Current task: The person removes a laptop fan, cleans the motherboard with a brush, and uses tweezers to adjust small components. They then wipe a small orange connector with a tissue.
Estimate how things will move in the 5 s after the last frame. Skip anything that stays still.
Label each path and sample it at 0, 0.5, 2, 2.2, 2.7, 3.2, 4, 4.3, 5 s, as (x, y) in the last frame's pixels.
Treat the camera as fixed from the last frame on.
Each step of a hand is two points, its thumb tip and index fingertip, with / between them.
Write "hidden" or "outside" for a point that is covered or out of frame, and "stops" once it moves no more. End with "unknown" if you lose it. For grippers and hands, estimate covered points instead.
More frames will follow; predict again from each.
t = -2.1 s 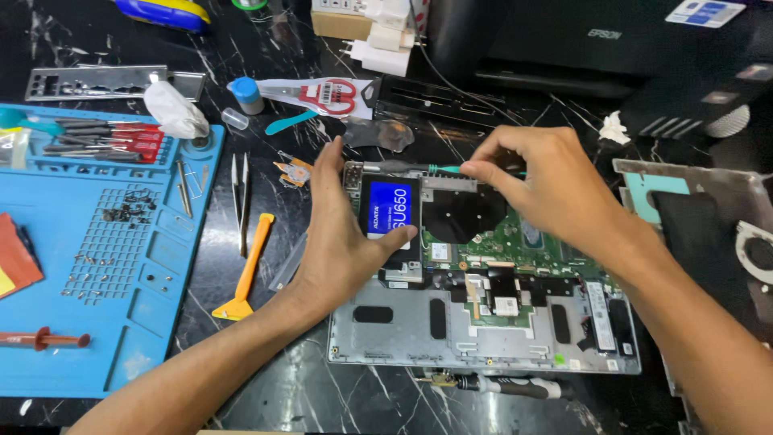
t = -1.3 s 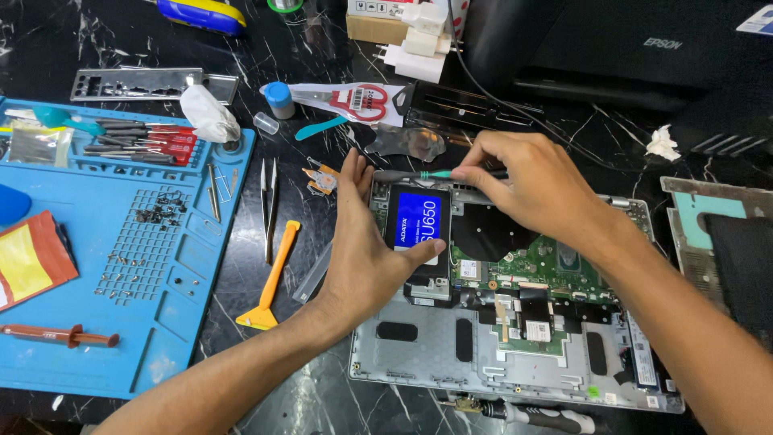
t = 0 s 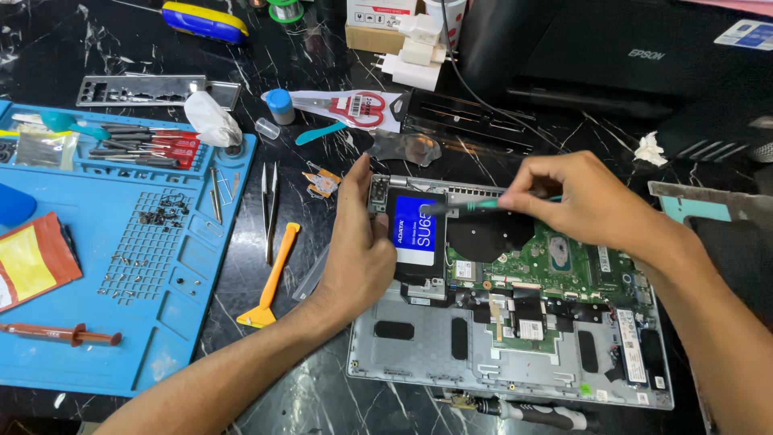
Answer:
green and black toothbrush: (495, 204) (500, 213) (492, 195) (496, 217) (499, 224) (482, 188) (505, 190) (512, 193) (551, 200)
left hand: (379, 223)/(364, 159) (371, 223)/(364, 159) (374, 207)/(360, 157) (394, 209)/(363, 158) (406, 218)/(366, 159) (408, 234)/(377, 162) (406, 235)/(385, 163) (405, 233)/(386, 162) (409, 231)/(391, 166)
right hand: (503, 207)/(502, 210) (511, 219)/(506, 221) (499, 200)/(504, 203) (507, 224)/(506, 229) (506, 227)/(510, 234) (491, 193)/(500, 195) (515, 193)/(525, 199) (519, 196)/(529, 203) (558, 206)/(565, 209)

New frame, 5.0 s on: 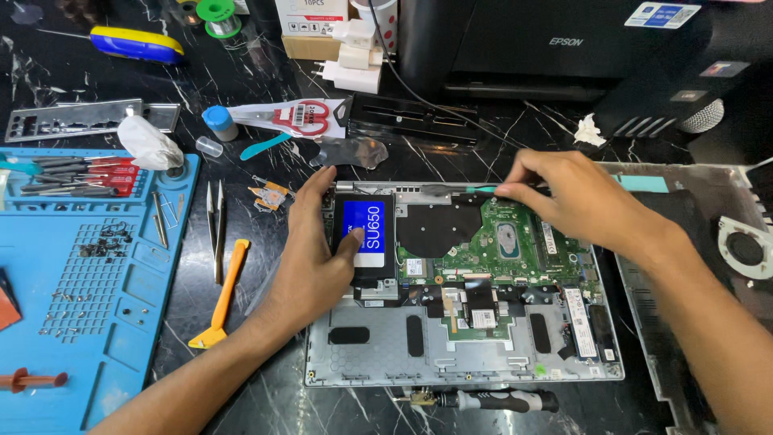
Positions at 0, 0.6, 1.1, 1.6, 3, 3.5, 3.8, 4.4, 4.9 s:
green and black toothbrush: (493, 190) (499, 192) (457, 189) (450, 187) (467, 186) (520, 173) (554, 175) (566, 179) (583, 180)
left hand: (357, 235)/(332, 172) (353, 238)/(331, 172) (353, 239)/(332, 173) (359, 234)/(334, 173) (358, 232)/(338, 172) (358, 233)/(339, 172) (408, 232)/(416, 185) (455, 211)/(470, 186) (439, 225)/(489, 197)
right hand: (499, 195)/(507, 197) (510, 201)/(520, 203) (469, 192)/(478, 202) (459, 191)/(470, 193) (474, 190)/(488, 191) (527, 176)/(533, 182) (562, 177)/(570, 184) (578, 178)/(592, 177) (596, 179)/(611, 177)

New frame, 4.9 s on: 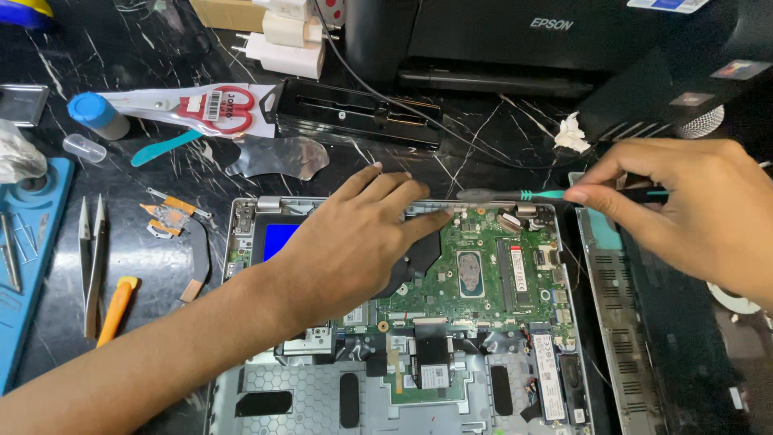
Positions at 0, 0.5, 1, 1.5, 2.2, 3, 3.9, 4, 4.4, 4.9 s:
green and black toothbrush: (559, 195) (558, 194) (551, 201) (548, 186) (356, 352) (209, 347) (206, 285) stops
metal tweezers with white tips: (92, 266) (92, 266) (92, 266) (92, 266) (92, 266) (92, 266) (125, 215) (226, 221) (512, 153) (530, 161)
left hand: (388, 246)/(448, 214) (386, 253)/(449, 213) (410, 241)/(433, 218) (395, 244)/(434, 196) outside/(179, 432) outside (124, 328)/(70, 258) (240, 298)/(206, 225) (429, 207)/(404, 233) (390, 181)/(441, 171)
right hand: (574, 197)/(591, 193) (572, 197)/(583, 192) (565, 203)/(577, 202) (562, 191)/(570, 191) (358, 428)/(357, 389) (130, 318)/(123, 302) (117, 251)/(112, 234) (198, 230)/(202, 203) (469, 180)/(461, 172) (511, 179)/(499, 170)

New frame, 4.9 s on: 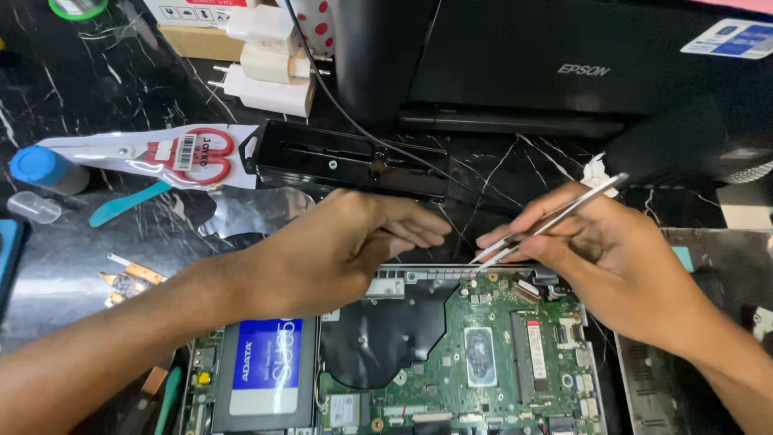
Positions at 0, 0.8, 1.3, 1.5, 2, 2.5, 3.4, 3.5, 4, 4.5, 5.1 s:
metal tweezers with white tips: (550, 221) (533, 252) (519, 265) (517, 272) (536, 239) (533, 226) (513, 220) (512, 221) (509, 224) (522, 214) (534, 216)
left hand: (387, 245)/(446, 233) (403, 250)/(455, 243) (413, 253)/(455, 247) (409, 252)/(454, 246) (426, 265)/(458, 253) (447, 329)/(444, 310) (422, 326)/(463, 291) (419, 322)/(466, 298) (407, 318)/(464, 294) (430, 287)/(454, 280) (454, 293)/(450, 296)
right hand: (527, 244)/(513, 231) (511, 280)/(491, 264) (506, 300)/(484, 288) (500, 308)/(476, 293) (514, 263)/(498, 259) (508, 251)/(507, 237) (494, 240)/(497, 232) (493, 239)/(497, 232) (489, 243)/(491, 234) (505, 230)/(506, 222) (514, 231)/(514, 227)

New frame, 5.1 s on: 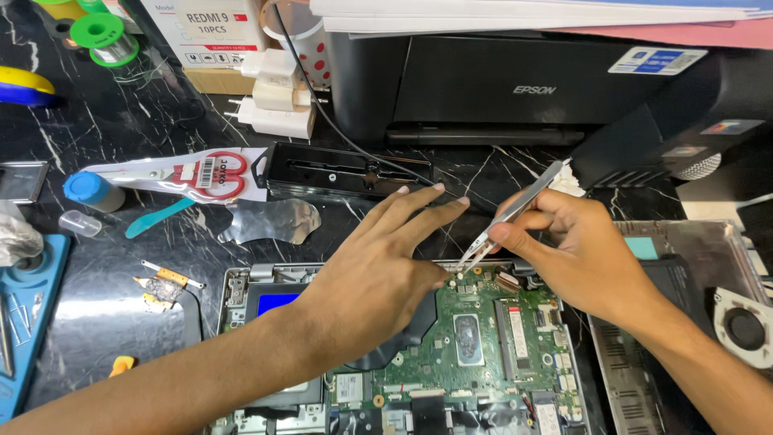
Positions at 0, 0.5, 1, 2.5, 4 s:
metal tweezers with white tips: (510, 214) (509, 212) (492, 214) (487, 225) (481, 234)
left hand: (441, 283)/(438, 288) (426, 275)/(421, 285) (401, 276)/(403, 276) (406, 281)/(390, 285) (399, 290)/(395, 284)
right hand: (492, 228)/(493, 224) (488, 228)/(490, 226) (470, 230)/(471, 232) (463, 250)/(463, 242) (459, 258)/(462, 251)

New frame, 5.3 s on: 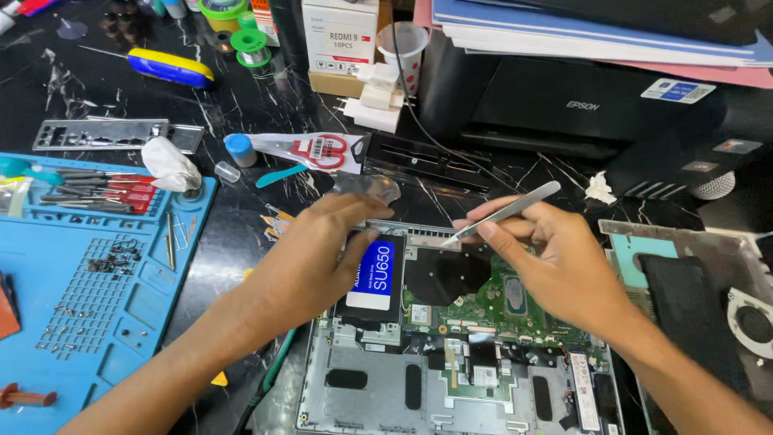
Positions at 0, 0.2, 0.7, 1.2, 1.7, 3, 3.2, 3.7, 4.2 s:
metal tweezers with white tips: (501, 213) (469, 210) (543, 207) (568, 204) (579, 197) (526, 220) (525, 220) (519, 216) (518, 213)
left hand: (374, 233)/(390, 213) (375, 254)/(389, 219) (402, 264)/(398, 220) (485, 298)/(475, 238) (485, 300)/(472, 239) (475, 301)/(463, 246) stops
right hand: (485, 228)/(471, 218) (455, 222)/(445, 213) (530, 220)/(519, 217) (554, 217)/(541, 209) (566, 210)/(552, 201) (512, 229)/(493, 221) (512, 231)/(494, 229) (506, 225)/(490, 220) (505, 222)/(489, 220)

